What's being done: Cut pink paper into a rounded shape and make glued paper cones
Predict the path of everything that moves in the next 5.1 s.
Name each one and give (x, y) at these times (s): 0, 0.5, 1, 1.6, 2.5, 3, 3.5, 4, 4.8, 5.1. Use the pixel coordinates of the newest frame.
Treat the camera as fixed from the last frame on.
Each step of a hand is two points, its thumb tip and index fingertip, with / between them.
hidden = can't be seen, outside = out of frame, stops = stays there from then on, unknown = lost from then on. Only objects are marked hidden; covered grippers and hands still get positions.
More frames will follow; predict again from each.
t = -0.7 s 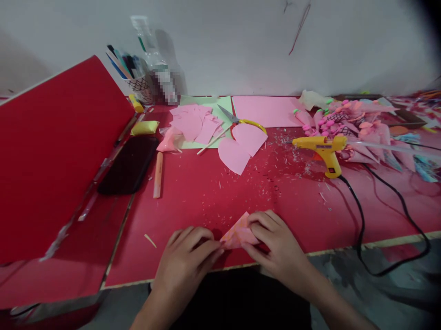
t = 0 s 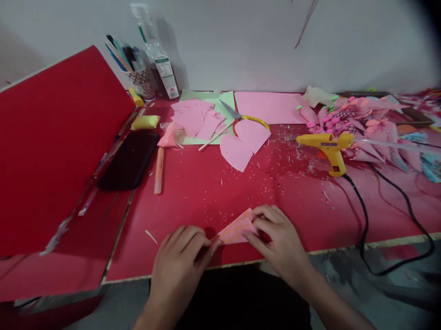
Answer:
pink patterned paper piece: (238, 229) (236, 230) (232, 230) (235, 230) (240, 224) (238, 221) (238, 221) (237, 220) (236, 208) (231, 204)
left hand: (216, 241)/(209, 249) (203, 238)/(204, 231) (245, 274)/(245, 246) (219, 271)/(226, 246) (220, 254)/(224, 227) (214, 238)/(225, 215) (209, 240)/(228, 219) (234, 265)/(242, 228) (242, 262)/(245, 218) (236, 235)/(238, 206)
right hand: (246, 229)/(254, 238) (245, 225)/(252, 236) (245, 226)/(249, 233) (234, 232)/(244, 220) (249, 232)/(246, 207) (243, 229)/(237, 206) (241, 234)/(236, 214) (259, 211)/(249, 218) (321, 161)/(331, 150) (330, 163)/(329, 152)

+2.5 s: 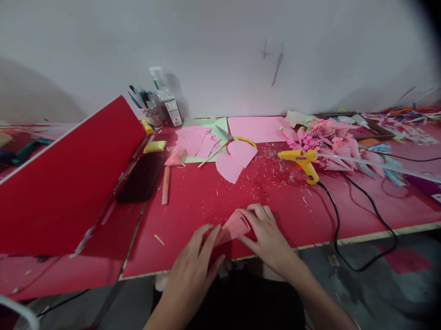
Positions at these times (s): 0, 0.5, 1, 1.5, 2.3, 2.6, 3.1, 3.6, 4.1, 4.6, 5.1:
pink patterned paper piece: (233, 227) (231, 226) (231, 225) (230, 224) (230, 214) (225, 211) stops
yellow hot glue gun: (302, 160) (302, 160) (302, 160) (302, 160) (302, 160) (302, 162) (266, 204) (263, 207) (263, 205) (263, 197) (259, 190)
left hand: (217, 254)/(219, 230) (212, 241)/(221, 222) (207, 242)/(223, 225) (228, 262)/(234, 231) (235, 260)/(237, 222) (229, 237)/(231, 213) (228, 240)/(229, 212) (229, 241)/(228, 212) (229, 241)/(228, 212) (230, 241)/(227, 211) (229, 241)/(225, 210)
right hand: (240, 234)/(237, 213) (235, 231)/(230, 212) (234, 236)/(229, 219) (248, 216)/(238, 221) (299, 173)/(307, 164) (304, 174)/(304, 165) (272, 214)/(272, 202) (277, 216)/(270, 206) (278, 212)/(271, 205) (276, 206)/(271, 197) (273, 199)/(271, 194)

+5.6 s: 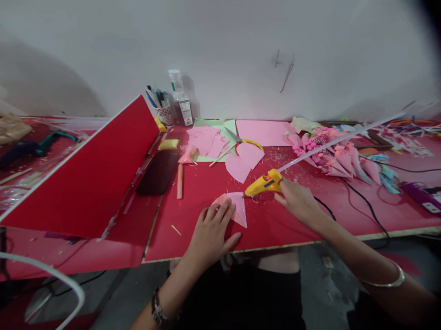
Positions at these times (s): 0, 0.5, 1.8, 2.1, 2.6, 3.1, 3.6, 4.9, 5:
yellow hot glue gun: (267, 183) (266, 180) (309, 177) stops
left hand: (239, 234)/(235, 206) (239, 234)/(235, 206) (228, 233)/(227, 210) (228, 230)/(225, 207) (226, 229)/(227, 209) (218, 231)/(218, 200) (203, 219)/(221, 210) (208, 216)/(211, 216) (209, 216)/(211, 216)
right hand: (278, 192)/(275, 186) (275, 189)/(275, 182) (290, 209)/(283, 203) (261, 215)/(245, 203) (255, 212)/(237, 204) (248, 215)/(230, 207) (244, 218)/(226, 212) (243, 228)/(223, 229) (243, 229)/(223, 230)

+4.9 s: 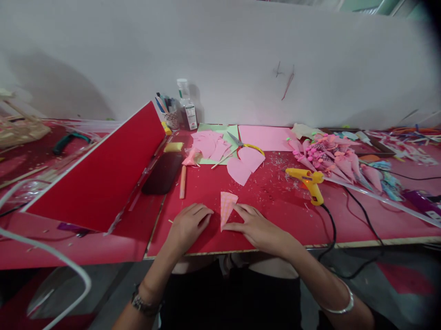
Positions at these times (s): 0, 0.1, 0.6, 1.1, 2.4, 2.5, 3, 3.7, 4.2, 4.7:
pink patterned paper piece: (227, 206) (227, 207) (227, 207) (228, 210) (227, 211) (228, 211) (231, 200) (228, 194) (226, 164) (225, 166)
left hand: (209, 216)/(211, 216) (210, 216)/(212, 216) (209, 216)/(214, 215) (208, 216)/(215, 212) (211, 219)/(223, 208) (211, 219)/(223, 208) (211, 212)/(221, 202) (223, 195)/(222, 185) (227, 170)/(225, 177) (227, 172)/(226, 178)
right hand: (242, 229)/(223, 229) (242, 230)/(223, 230) (244, 229)/(225, 231) (239, 219)/(229, 207) (242, 212)/(226, 211) (242, 209)/(229, 203) (234, 200)/(227, 186) (237, 183)/(228, 174) (233, 176)/(232, 181) (231, 183)/(232, 189)

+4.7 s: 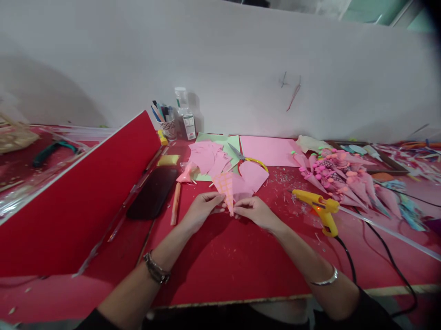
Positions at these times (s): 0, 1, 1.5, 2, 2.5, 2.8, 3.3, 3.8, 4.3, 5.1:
left hand: (227, 197)/(226, 203) (230, 209)/(229, 212) (232, 211)/(230, 215) (232, 210)/(228, 215) (233, 211)/(229, 216) (234, 212)/(230, 217) (233, 209)/(230, 215) (231, 205)/(227, 211) (228, 202)/(222, 209) (228, 203)/(221, 210)
right hand: (232, 210)/(232, 216) (233, 212)/(236, 216) (235, 214)/(236, 219) (234, 215)/(235, 218) (235, 215)/(236, 218) (235, 216)/(237, 218) (235, 208)/(236, 216) (246, 196)/(240, 196) (239, 211)/(227, 208) (235, 212)/(227, 208)

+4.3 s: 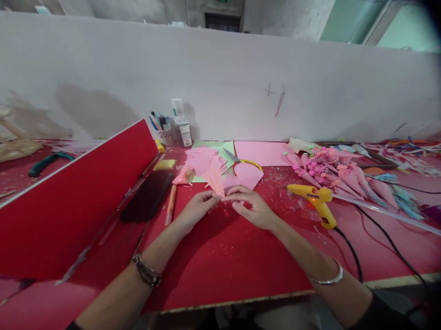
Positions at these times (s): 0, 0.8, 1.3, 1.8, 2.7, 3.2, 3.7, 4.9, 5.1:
pink patterned paper piece: (214, 180) (215, 180) (216, 182) (214, 181) (220, 182) (221, 181) (209, 186) (206, 184) (205, 184)
left hand: (222, 197)/(217, 205) (223, 198)/(216, 206) (223, 198)/(216, 206) (223, 197)/(216, 206) (227, 202)/(226, 206) (226, 201)/(223, 206) (225, 200)/(215, 207) (222, 196)/(219, 202) (221, 194)/(216, 202)
right hand: (234, 205)/(221, 202) (230, 207)/(221, 203) (231, 206)/(228, 209) (231, 201)/(235, 202) (227, 204)/(230, 212) (226, 209)/(229, 215) (225, 211)/(225, 218) stops

